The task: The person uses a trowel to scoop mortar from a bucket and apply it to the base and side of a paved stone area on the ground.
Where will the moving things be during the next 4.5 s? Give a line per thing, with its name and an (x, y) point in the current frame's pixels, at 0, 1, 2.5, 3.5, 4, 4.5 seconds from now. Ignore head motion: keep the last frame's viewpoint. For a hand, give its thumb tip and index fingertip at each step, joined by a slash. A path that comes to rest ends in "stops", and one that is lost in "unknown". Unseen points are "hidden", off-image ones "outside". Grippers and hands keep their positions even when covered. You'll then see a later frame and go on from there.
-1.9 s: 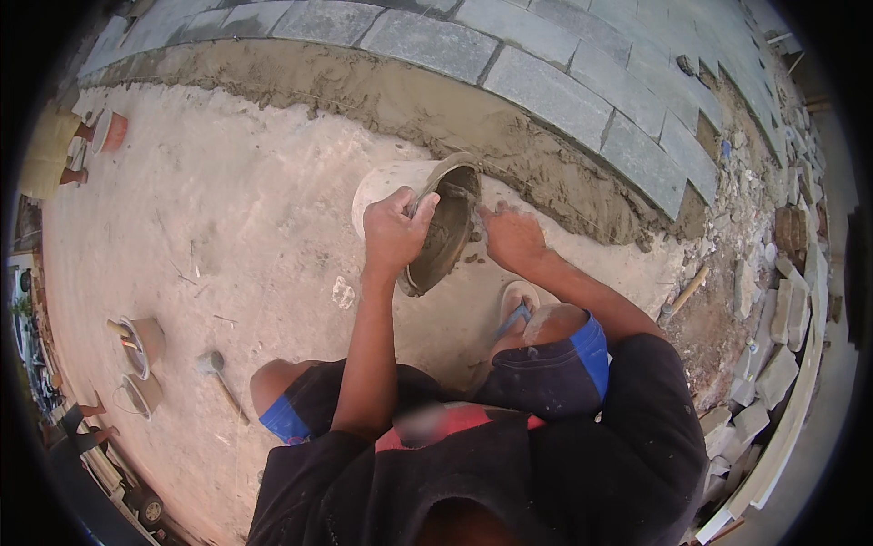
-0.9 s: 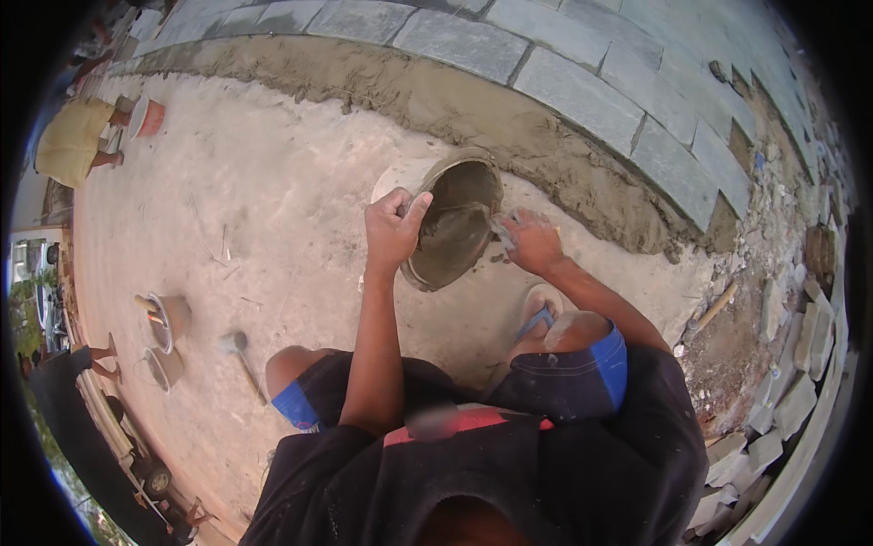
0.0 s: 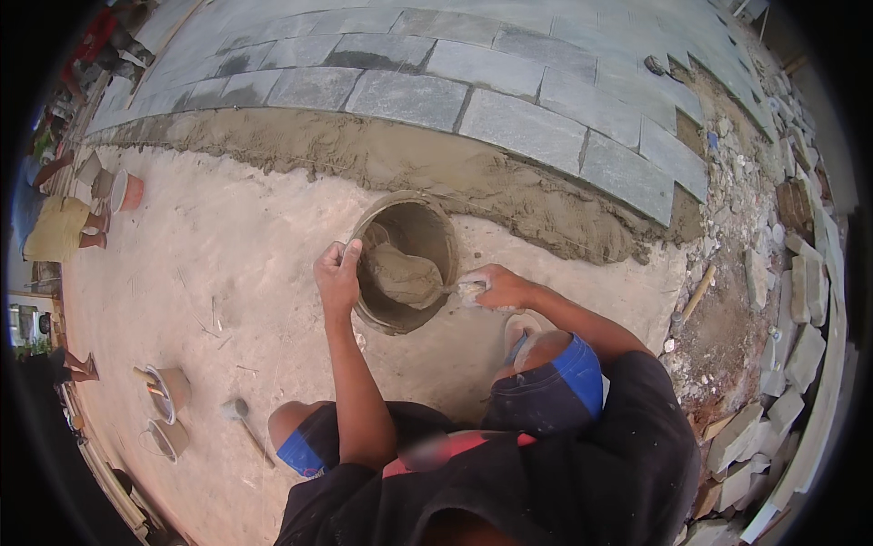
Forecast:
pointed metal trowel with wooden handle: (430, 284) (556, 211) (535, 225) (480, 197) (578, 214) (503, 218)
white mortar bucket, nearly empty: (402, 262) (396, 258) (382, 265) (385, 259) (385, 258) (333, 217)
left hand: (355, 241)/(344, 268) (350, 230)/(337, 258) (344, 234)/(333, 262) (331, 238)/(328, 261) (328, 237)/(331, 257) (259, 227)/(272, 220)
right hand: (476, 300)/(460, 288) (571, 238)/(581, 224) (544, 246)/(550, 250) (491, 220)/(502, 213) (584, 235)/(593, 230) (521, 246)/(531, 233)

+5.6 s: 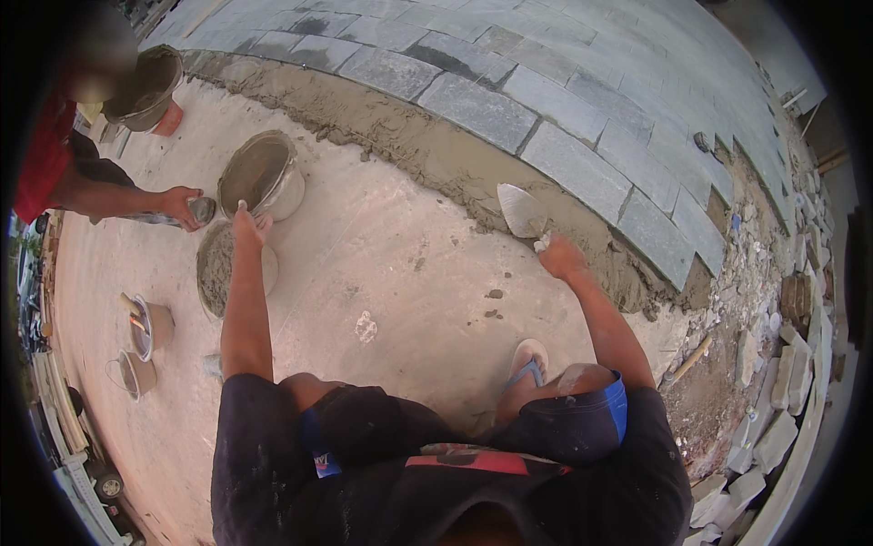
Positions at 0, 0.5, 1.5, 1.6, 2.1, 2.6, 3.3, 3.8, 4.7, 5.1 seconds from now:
pointed metal trowel with wooden handle: (528, 222) (576, 242) (604, 235) (612, 241) (601, 276) (575, 318) (550, 297) (561, 317) (580, 330) (509, 347)
white mortar bucket, nearly empty: (263, 177) (203, 137) hidden hidden hidden hidden hidden hidden hidden hidden
white bucket full of mortar: (232, 269) (229, 269) (236, 283) (237, 285) (302, 250) (501, 295) (462, 297) (499, 311) stops
left hand: (242, 199)/(248, 211) (223, 295)/(236, 309) (157, 243)/(173, 256) (154, 239)/(173, 249) (215, 172)/(236, 196) (486, 244)/(474, 264) (419, 245)/(416, 250) (460, 256)/(461, 265) (469, 256)/(468, 263) (468, 255)/(470, 259)
right hand: (542, 250)/(552, 241) (577, 259)/(582, 262) (596, 268)/(601, 273) (604, 272)/(612, 274) (596, 319)/(603, 314) (576, 372)/(590, 349) (564, 338)/(566, 325) (571, 370)/(580, 341) (571, 383)/(592, 352) (515, 383)/(514, 377)

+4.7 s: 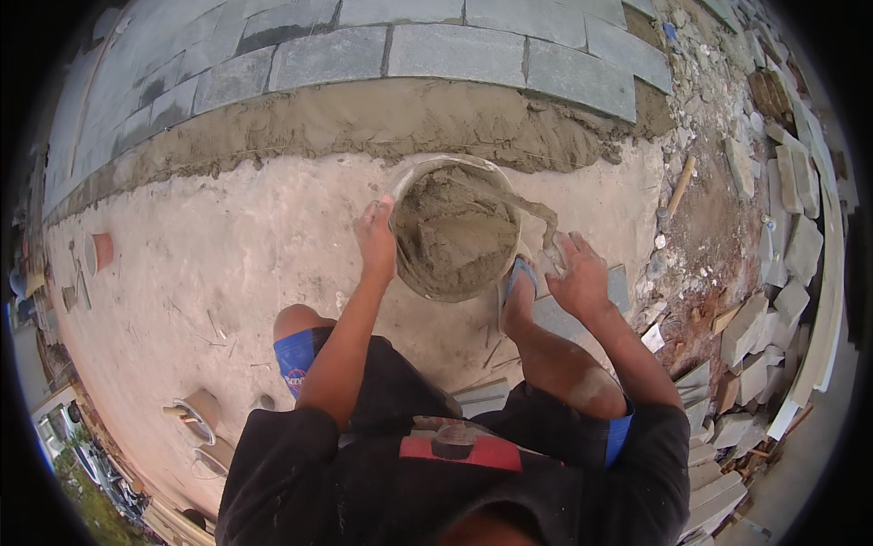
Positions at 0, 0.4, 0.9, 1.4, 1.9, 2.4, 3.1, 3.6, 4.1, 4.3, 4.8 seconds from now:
pointed metal trowel with wooden handle: (535, 216) (475, 260) (519, 245) (648, 160) (620, 172) (635, 182) (600, 162) (578, 168) (556, 151) (550, 154) (555, 139)
white bucket full of mortar: (454, 228) (452, 228) (448, 229) (428, 229) (417, 233) (419, 231) (416, 233) (420, 228) stops
left hand: (385, 200)/(393, 204) (383, 200)/(392, 199) (371, 203)/(384, 202) (355, 205)/(371, 203) (344, 211)/(358, 210) (347, 208)/(362, 207) (342, 211)/(353, 209) (346, 205)/(362, 201) (346, 206)/(363, 204) (351, 202)/(368, 200) (350, 208)/(365, 207)
right hand: (549, 273)/(558, 233) (497, 292)/(495, 286) (546, 284)/(535, 278) (656, 196)/(663, 180) (623, 204)/(633, 198) (631, 197)/(634, 201) (596, 176)/(590, 188) (578, 179)/(579, 189) (559, 157)/(553, 172) (548, 170)/(548, 180) (562, 162)/(570, 168)

